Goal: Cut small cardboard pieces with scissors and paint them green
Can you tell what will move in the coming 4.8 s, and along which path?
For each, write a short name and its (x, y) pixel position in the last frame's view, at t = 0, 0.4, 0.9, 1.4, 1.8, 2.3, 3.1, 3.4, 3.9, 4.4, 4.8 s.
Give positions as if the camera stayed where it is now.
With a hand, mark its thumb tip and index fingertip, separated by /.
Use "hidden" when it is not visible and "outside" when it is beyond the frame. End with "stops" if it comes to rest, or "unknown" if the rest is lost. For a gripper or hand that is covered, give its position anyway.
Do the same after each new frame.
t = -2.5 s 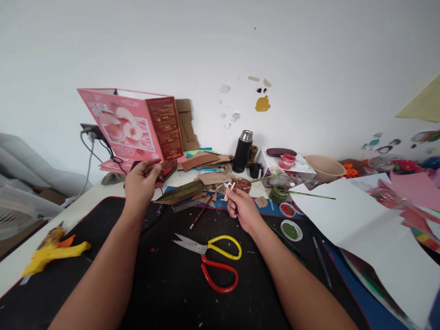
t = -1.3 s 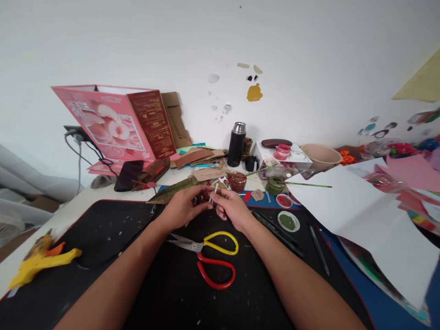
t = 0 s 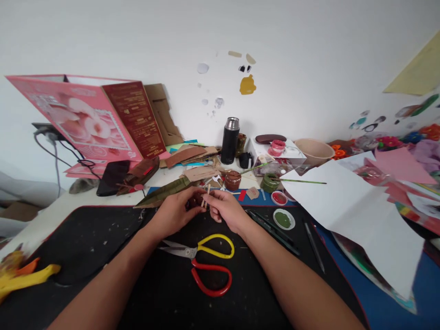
short wooden stick: (203, 201) (203, 201) (203, 201) (204, 201) (203, 201) (204, 200) (204, 200) (203, 200) (202, 198) (195, 190) (195, 190)
left hand: (204, 208)/(206, 195) (204, 209)/(204, 195) (205, 208)/(203, 194) (205, 207)/(203, 194) (206, 208)/(204, 194) (205, 208)/(204, 194) (204, 207)/(205, 194) (204, 207)/(205, 193) (202, 205)/(204, 191) (197, 197)/(196, 185) (197, 196)/(195, 184)
right hand: (202, 194)/(208, 202) (202, 194)/(207, 202) (203, 193)/(208, 203) (203, 193)/(207, 203) (203, 193)/(209, 203) (203, 193)/(207, 203) (203, 194)/(208, 203) (201, 195)/(207, 205) (200, 197)/(205, 206) (203, 199)/(208, 209) (201, 213)/(208, 214)

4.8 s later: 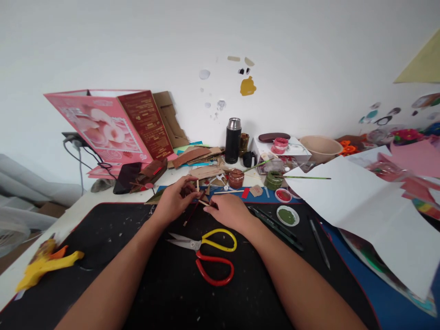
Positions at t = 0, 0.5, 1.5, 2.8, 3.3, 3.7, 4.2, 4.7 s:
short wooden stick: (198, 186) (200, 188) (206, 194) (211, 204) (206, 194) (204, 193) (201, 190) (198, 188)
short wooden stick: hidden hidden (213, 188) (219, 185) (212, 188) (208, 198) (204, 202) (202, 199)
left hand: (200, 192)/(198, 181) (201, 195)/(201, 183) (208, 200)/(207, 187) (208, 203)/(208, 204) (206, 194)/(204, 193) (207, 191)/(207, 188) (207, 192)/(205, 192) (203, 189)/(201, 191)
right hand: (204, 208)/(212, 210) (207, 209)/(213, 210) (206, 191)/(207, 196) (211, 184)/(213, 190) (208, 187)/(211, 193) (203, 193)/(208, 199) (201, 197)/(206, 204) (199, 196)/(205, 203)

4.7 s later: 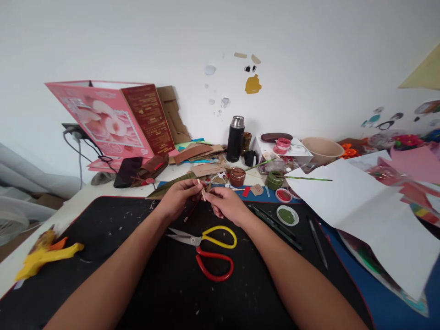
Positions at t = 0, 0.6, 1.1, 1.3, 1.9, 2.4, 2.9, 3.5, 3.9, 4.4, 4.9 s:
short wooden stick: (200, 185) (201, 186) (206, 181) (209, 184) (210, 194) stops
short wooden stick: (203, 196) (204, 197) (209, 186) (212, 189) (213, 195) (214, 197) stops
tan cardboard strip: (207, 170) (207, 170) (207, 170) (207, 170) (207, 170) (207, 170) (207, 170) (207, 170) (207, 170) (210, 166) (204, 143)
left hand: (205, 186)/(203, 188) (207, 187)/(204, 192) (200, 178)/(200, 176) (197, 177)/(196, 175) (186, 174)/(189, 172) (183, 173)/(186, 171) (190, 177)/(192, 176) (193, 173)/(194, 166) (185, 188)/(188, 172) (201, 177)/(205, 168) (196, 142)/(196, 142)
right hand: (201, 193)/(206, 200) (201, 195)/(205, 202) (207, 190)/(209, 196) (212, 193)/(215, 198) (213, 199)/(219, 205) (211, 201)/(218, 206) (209, 203)/(217, 207) (206, 202)/(213, 205) (202, 206)/(207, 207) (198, 213)/(204, 213) (196, 217)/(202, 216)

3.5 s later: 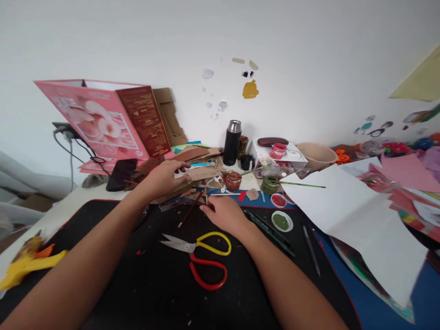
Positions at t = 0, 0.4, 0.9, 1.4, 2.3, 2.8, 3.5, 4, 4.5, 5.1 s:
green leaf-shaped cardboard piece: (177, 188) (177, 188) (177, 188) (177, 188) hidden hidden (173, 185) (179, 172) (187, 167) (178, 167)
tan cardboard strip: (203, 172) (203, 172) (205, 171) (199, 148) (229, 158) (229, 167) stops
left hand: (188, 178)/(189, 170) (180, 192)/(184, 176) (196, 181)/(200, 172) (191, 146)/(192, 145) (220, 159)/(226, 156) (220, 169)/(228, 163) (171, 198)/(174, 177) (178, 179)/(182, 160) (189, 173)/(192, 165) (194, 177)/(195, 180)
right hand: (201, 207)/(208, 210) (196, 211)/(202, 212) (192, 219)/(198, 219) (190, 223)/(196, 222) stops

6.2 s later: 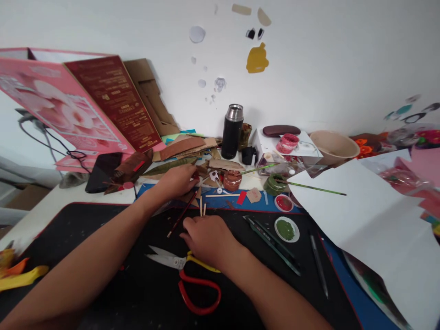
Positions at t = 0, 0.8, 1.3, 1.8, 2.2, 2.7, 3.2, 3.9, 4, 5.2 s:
small red round piece: hidden hidden hidden hidden (196, 200) (194, 202) (194, 201) (211, 187) (216, 185) (203, 195)
left hand: (196, 179)/(196, 177) (181, 183)/(179, 183) (181, 188)/(189, 179) (187, 195)/(190, 191) (194, 204)/(202, 200) (196, 206)/(202, 188) (194, 203)/(198, 196) (180, 188)/(184, 187) (176, 185)/(180, 185) (186, 211)/(180, 211)
right hand: (182, 235)/(188, 230) (183, 234)/(188, 230) (183, 234)/(189, 229) (195, 204)/(197, 209) (199, 197)/(203, 201) (196, 200)/(202, 203) (196, 201)/(201, 203) (211, 188)/(214, 192) (216, 185)/(220, 190) (203, 194)/(207, 199)

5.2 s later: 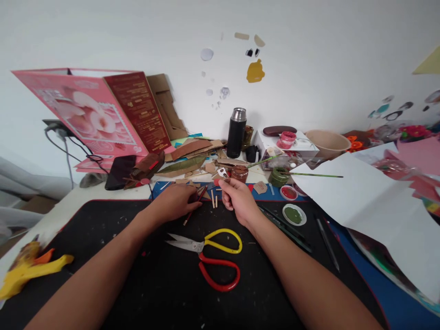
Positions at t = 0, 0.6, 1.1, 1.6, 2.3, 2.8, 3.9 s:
dark red pencil: (190, 212) (186, 192) hidden hidden hidden hidden hidden
small red round piece: (217, 182) (214, 185) (211, 188) (214, 187) (215, 185) hidden (211, 189)
small triangular cardboard piece: (206, 194) (206, 194) (203, 193) (200, 182) (215, 182) stops
left hand: (199, 202)/(193, 203) (190, 189)/(185, 190) (196, 191)/(205, 188) (200, 175)/(193, 176) (214, 187)/(210, 187) (213, 187)/(210, 188) (214, 191)/(209, 189)
right hand: (217, 180)/(219, 186) (213, 183)/(217, 189) (211, 185)/(215, 191) (209, 185)/(212, 191) (212, 182)/(214, 188) (212, 185)/(213, 190) (211, 188)/(211, 195)

